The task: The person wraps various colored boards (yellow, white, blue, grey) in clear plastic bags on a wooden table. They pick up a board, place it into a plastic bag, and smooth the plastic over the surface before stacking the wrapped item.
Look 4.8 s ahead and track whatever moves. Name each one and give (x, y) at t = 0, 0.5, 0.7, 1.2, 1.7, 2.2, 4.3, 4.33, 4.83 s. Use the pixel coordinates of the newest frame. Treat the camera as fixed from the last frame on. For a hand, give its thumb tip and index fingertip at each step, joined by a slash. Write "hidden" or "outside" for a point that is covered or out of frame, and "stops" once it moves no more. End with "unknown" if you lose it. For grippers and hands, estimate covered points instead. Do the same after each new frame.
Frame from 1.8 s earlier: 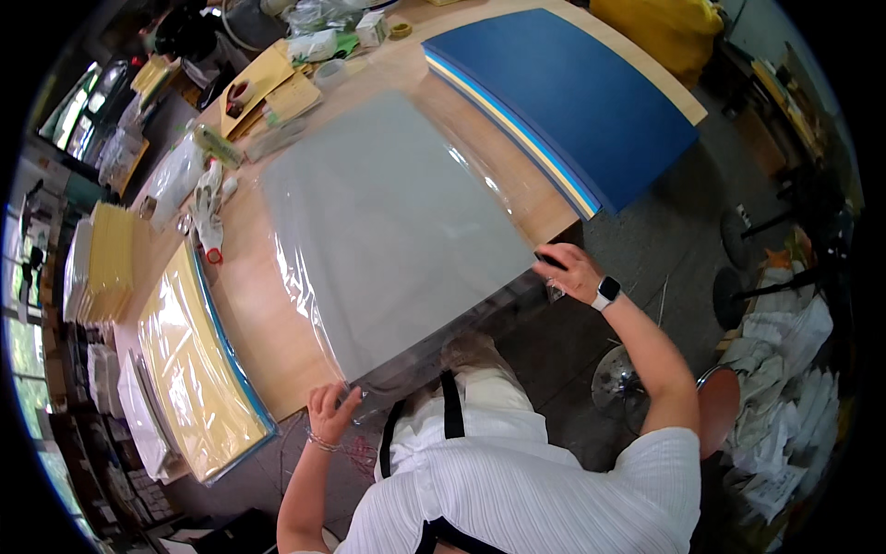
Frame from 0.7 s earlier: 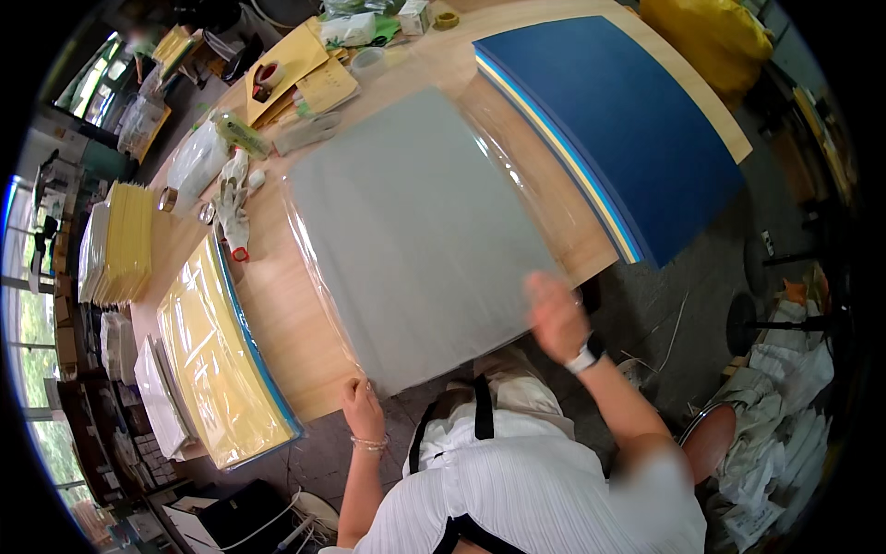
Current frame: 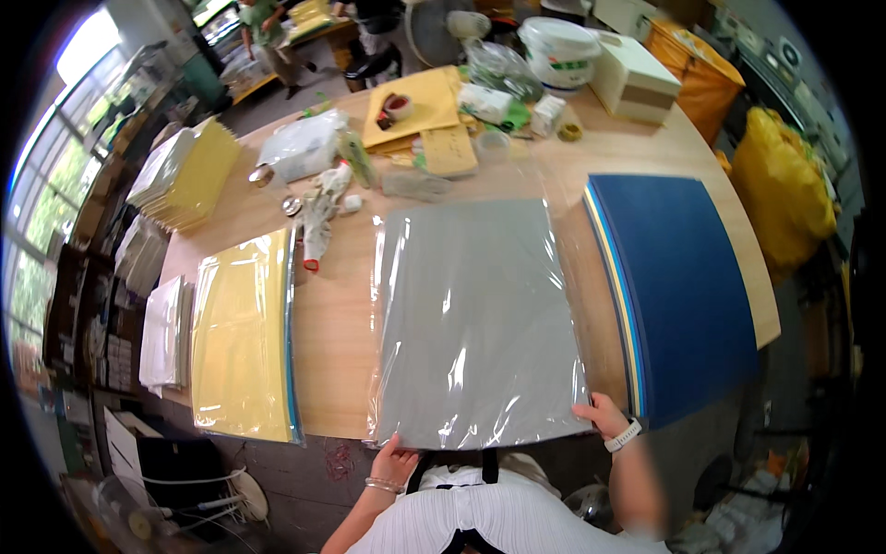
grey board in clear plastic bag: (478, 321) (456, 299) (399, 324) (255, 339) (270, 328) (243, 338) stops
navy blue board: (678, 284) (678, 284) (678, 284) (678, 284) (678, 284) (682, 292) (644, 315) (647, 322) (587, 431)
left hand: (395, 434)/(403, 433) (352, 391)/(348, 373) (285, 417)/(279, 395) (199, 421)/(202, 415) (222, 393)/(207, 382) (326, 397)/(322, 381) (593, 356)/(586, 330) (596, 377)/(587, 346) (467, 522)/(495, 486)
right hand: (576, 408)/(572, 405) (540, 333)/(537, 335) (496, 356)/(507, 343) (286, 365)/(306, 360) (322, 369)/(332, 367) (657, 430)/(677, 408) (728, 306)/(725, 327) (734, 311)/(731, 332) (653, 452)/(647, 464)

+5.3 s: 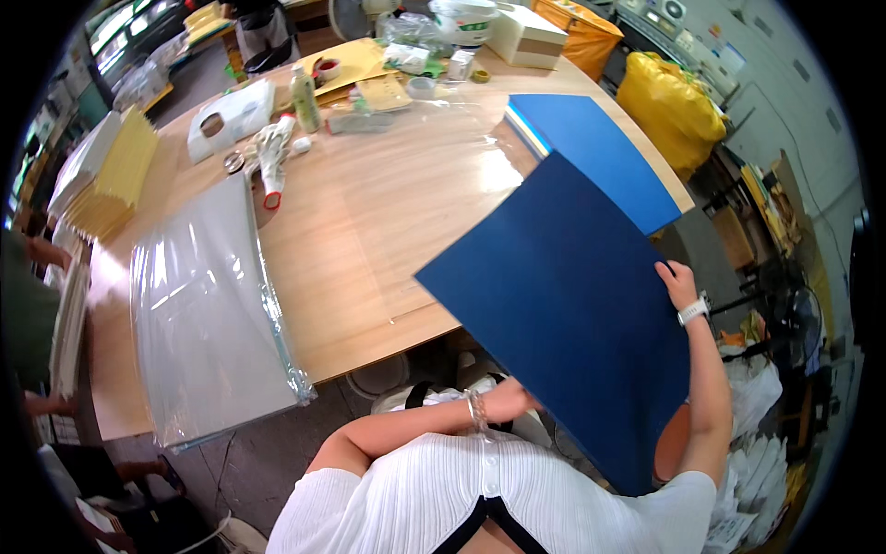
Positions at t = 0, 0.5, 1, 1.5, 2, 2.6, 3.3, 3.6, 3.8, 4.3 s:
navy blue board: (574, 312) (554, 345) (538, 336) (527, 302) (495, 301) (501, 273) (480, 270) (457, 250) (452, 238) (443, 241)
clear plastic bag: (422, 208) (439, 193) (434, 189) (420, 182) (427, 172) (408, 172) (393, 174) (405, 147) (408, 136) (408, 176)
left hand: (546, 403)/(556, 392) (437, 246)/(429, 239) (438, 229)/(424, 232) (377, 259)/(375, 240) (360, 207)/(354, 215) (346, 238)/(359, 250) (363, 240)/(372, 248) (368, 204)/(362, 206) (359, 188)/(349, 186) (366, 230)/(358, 232)
right hand: (658, 264)/(665, 280) (615, 339)/(623, 351) (597, 315)/(610, 323) (584, 272)/(596, 283) (542, 259)/(549, 264) (565, 241)/(578, 255) (547, 231)/(559, 245) (535, 212)/(540, 225) (519, 176)/(524, 175) (487, 176)/(488, 186)

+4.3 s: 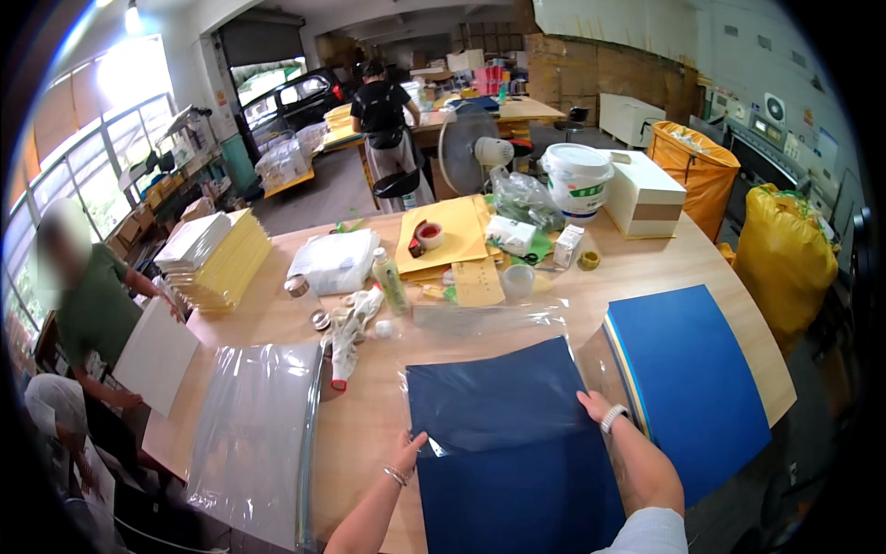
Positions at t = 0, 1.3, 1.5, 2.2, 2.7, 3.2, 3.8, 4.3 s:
clear plastic bag: (491, 381) (507, 445) (510, 451) (506, 461) (505, 459) (514, 469) (506, 453) (511, 445)
left hand: (426, 433)/(422, 428) (427, 553)/(430, 552) outside outside outside outside (397, 538)/(394, 543) (431, 553)/(411, 542)
right hand: (577, 392)/(577, 399) (628, 508)/(622, 507) (617, 537)/(625, 524) outside (716, 541)/(718, 535) (619, 540)/(617, 538) (613, 510)/(615, 517) (595, 514)/(603, 499)

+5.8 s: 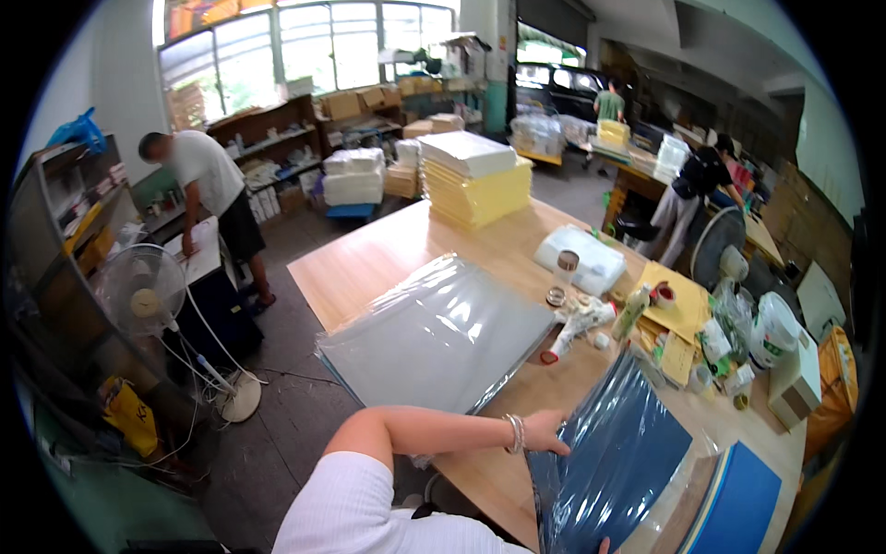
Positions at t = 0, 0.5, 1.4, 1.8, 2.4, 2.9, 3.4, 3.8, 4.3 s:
navy blue board: (606, 464) (478, 360) (452, 350) stops
clear plastic bag: (606, 464) (475, 357) (452, 350) stops
royal blue board: (738, 506) (738, 506) (738, 506) (738, 506) (711, 507) (708, 510) (706, 513) (706, 505) (743, 486)
left hand: (567, 452)/(568, 424) (382, 336)/(390, 311) (391, 356)/(398, 338) (550, 536)/(564, 531) outside outside outside outside outside
right hand: (609, 538)/(627, 536) (496, 446)/(515, 441) (551, 539)/(550, 542) outside outside outside outside outside unknown

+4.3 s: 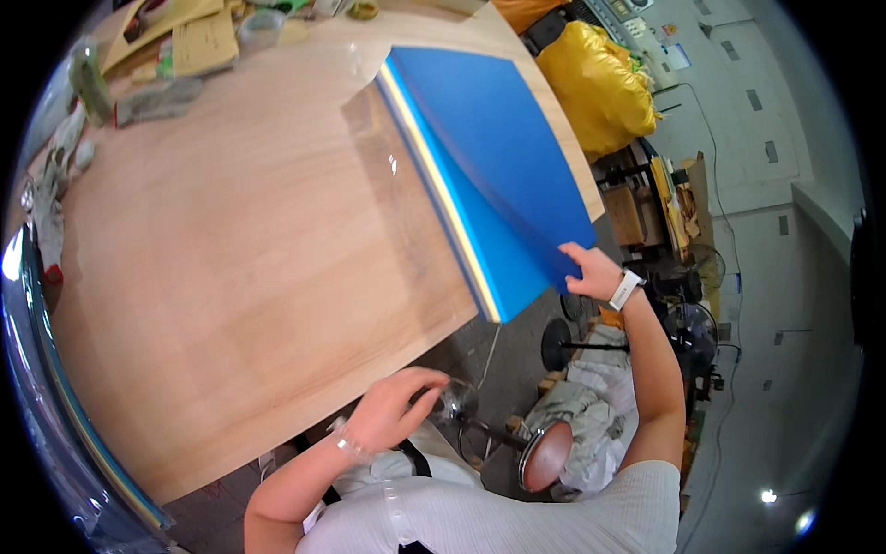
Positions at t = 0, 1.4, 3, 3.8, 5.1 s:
royal blue board: (498, 152) (581, 165) (427, 500) (425, 415) (299, 305)
clear plastic bag: (291, 208) (291, 208) (304, 227) (264, 227) (219, 185)
left hand: (435, 395)/(443, 380) (521, 230)/(492, 214) (262, 301)/(251, 305) (169, 343)/(165, 338) (168, 280)/(162, 272)
right hand: (570, 278)/(562, 248) (570, 137)/(567, 154) (490, 424)/(500, 425) (498, 355)/(508, 365) (410, 251)/(426, 266)

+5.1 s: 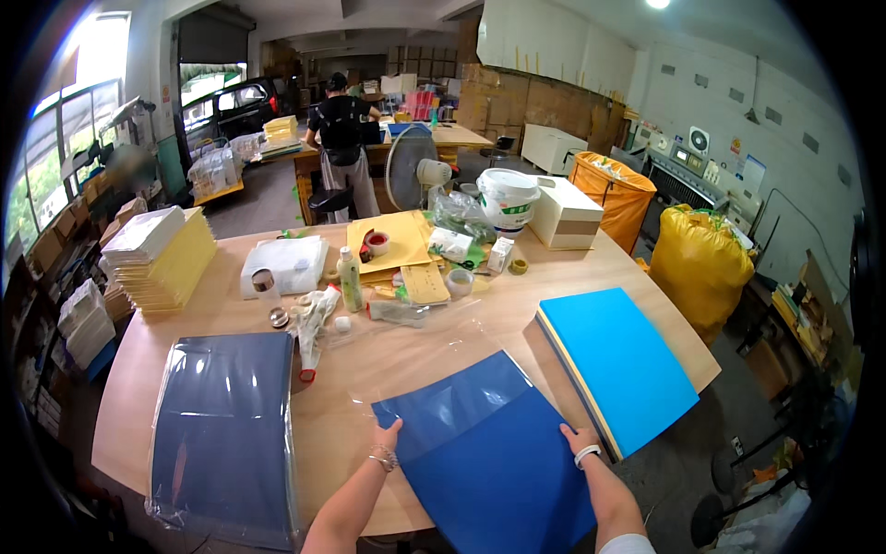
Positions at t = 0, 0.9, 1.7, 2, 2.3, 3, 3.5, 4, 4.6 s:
royal blue board: (485, 457) (485, 448) (470, 420) (474, 423) (478, 436) stops
clear plastic bag: (436, 381) (450, 396) (469, 423) (474, 424) (478, 434) (485, 449) (481, 450) (510, 446) (505, 438)
left hand: (399, 419)/(393, 415) (413, 435)/(405, 433) (426, 502)/(427, 498) (429, 520)/(425, 516) (435, 535)/(430, 535) outside outside outside (410, 547)/(411, 551)
right hand: (563, 426)/(574, 439) (531, 380)/(532, 387) (575, 456)/(567, 464) (580, 456)/(577, 467) (591, 480)/(590, 478) outside (668, 482)/(662, 478) (595, 485)/(588, 481) (592, 471)/(592, 473)

